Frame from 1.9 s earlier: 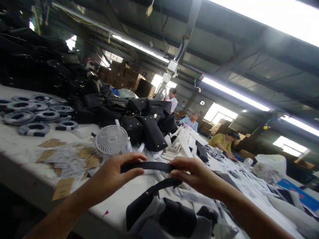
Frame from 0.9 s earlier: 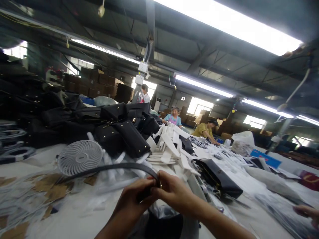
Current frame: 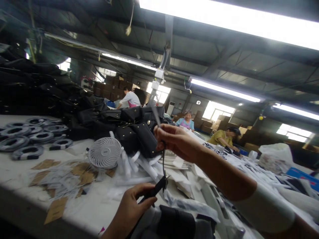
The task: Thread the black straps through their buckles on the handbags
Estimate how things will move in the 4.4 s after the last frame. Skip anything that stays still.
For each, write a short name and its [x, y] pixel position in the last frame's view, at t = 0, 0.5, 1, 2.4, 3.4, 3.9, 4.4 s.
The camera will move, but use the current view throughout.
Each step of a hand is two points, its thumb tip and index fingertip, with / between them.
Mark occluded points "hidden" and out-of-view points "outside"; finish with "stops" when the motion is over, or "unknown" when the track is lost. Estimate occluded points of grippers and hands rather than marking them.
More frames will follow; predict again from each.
black handbag with buckled straps: [174, 222] [173, 219] [176, 217] [168, 222] [164, 222] [166, 226] [166, 227]
left hand: [157, 199]/[158, 189] [155, 196]/[153, 185] [153, 198]/[151, 190] [154, 203]/[150, 192] [150, 201]/[153, 189] [133, 201]/[132, 200] [85, 238]/[86, 234]
right hand: [158, 131]/[156, 134] [146, 147]/[144, 155] [168, 185]/[169, 192] [159, 200]/[153, 197] [152, 210]/[149, 192] [154, 205]/[153, 197] [154, 204]/[149, 195]

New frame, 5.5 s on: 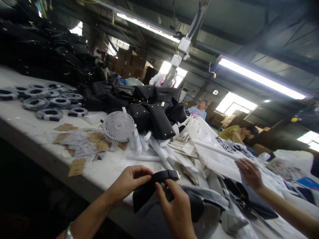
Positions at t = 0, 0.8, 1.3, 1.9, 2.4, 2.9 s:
black handbag with buckled straps: [179, 202] [178, 200] [180, 198] [182, 199] [181, 192] [182, 181]
left hand: [153, 178]/[153, 175] [154, 178]/[155, 177] [156, 177]/[157, 174] [157, 179]/[157, 175] [157, 177]/[157, 173] [158, 173]/[154, 172]
right hand: [159, 184]/[159, 182] [157, 180]/[159, 179] [158, 180]/[159, 177] [160, 181]/[160, 178] [160, 179]/[160, 176] unknown

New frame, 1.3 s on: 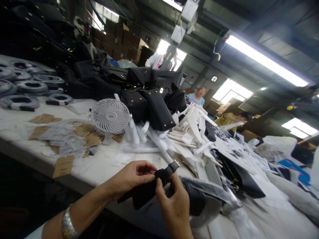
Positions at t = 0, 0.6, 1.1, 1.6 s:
black handbag with buckled straps: [184, 199] [186, 199] [185, 191] [184, 175]
left hand: [157, 177]/[157, 171] [158, 179]/[157, 173] [158, 176]/[157, 170] [158, 169]/[154, 167]

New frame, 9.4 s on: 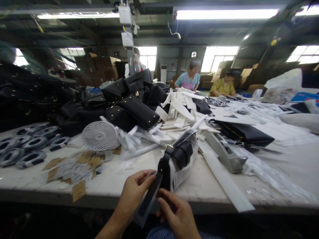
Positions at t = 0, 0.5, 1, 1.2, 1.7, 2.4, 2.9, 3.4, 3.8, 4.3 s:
black handbag with buckled straps: [177, 161] [177, 159] [176, 159] [175, 157] [176, 158] [176, 156] [177, 156] [176, 156] [175, 155] [173, 155]
clear plastic sleeve: [147, 202] [145, 198] [144, 198] [147, 194] [147, 192] [151, 186] [149, 193] [152, 186] [154, 183] [155, 179]
left hand: [155, 175]/[157, 172] [155, 166]/[155, 161] [152, 176]/[152, 177] [152, 176]/[151, 175] [149, 173]/[149, 169] [152, 177]/[154, 170] [155, 173]/[156, 174] [154, 174]/[156, 176] [154, 177]/[156, 175] [151, 179]/[154, 176]
right hand: [158, 197]/[154, 191] [153, 177]/[150, 186] [154, 176]/[152, 187] [154, 174]/[153, 185] [154, 175]/[152, 187] [154, 176]/[152, 187] [155, 177]/[153, 186] [155, 176]/[153, 184] [154, 174]/[153, 186] [154, 175]/[154, 188]

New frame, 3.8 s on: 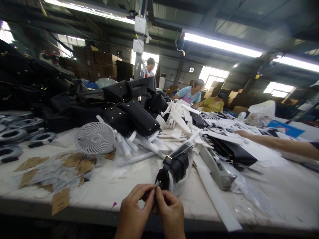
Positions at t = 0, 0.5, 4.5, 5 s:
right hand: [155, 188]/[151, 201] [155, 189]/[152, 203] [236, 167]/[233, 170] [237, 176]/[236, 182]

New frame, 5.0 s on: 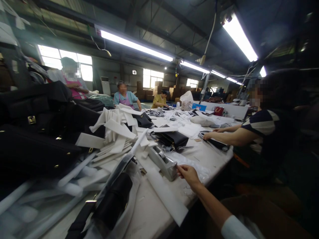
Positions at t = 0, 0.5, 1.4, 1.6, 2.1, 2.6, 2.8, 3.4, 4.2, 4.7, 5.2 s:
black handbag with buckled straps: hidden [101, 222] [86, 223] [92, 219] [98, 214] [94, 216] [94, 217] [77, 235] [89, 226] [102, 223] [111, 216]
piece of clear tape: [176, 167] outside outside outside outside outside outside hidden hidden hidden hidden
right hand: [175, 165]/[176, 170] outside outside outside outside outside outside outside outside [131, 157]/[118, 156] [135, 155]/[127, 152]

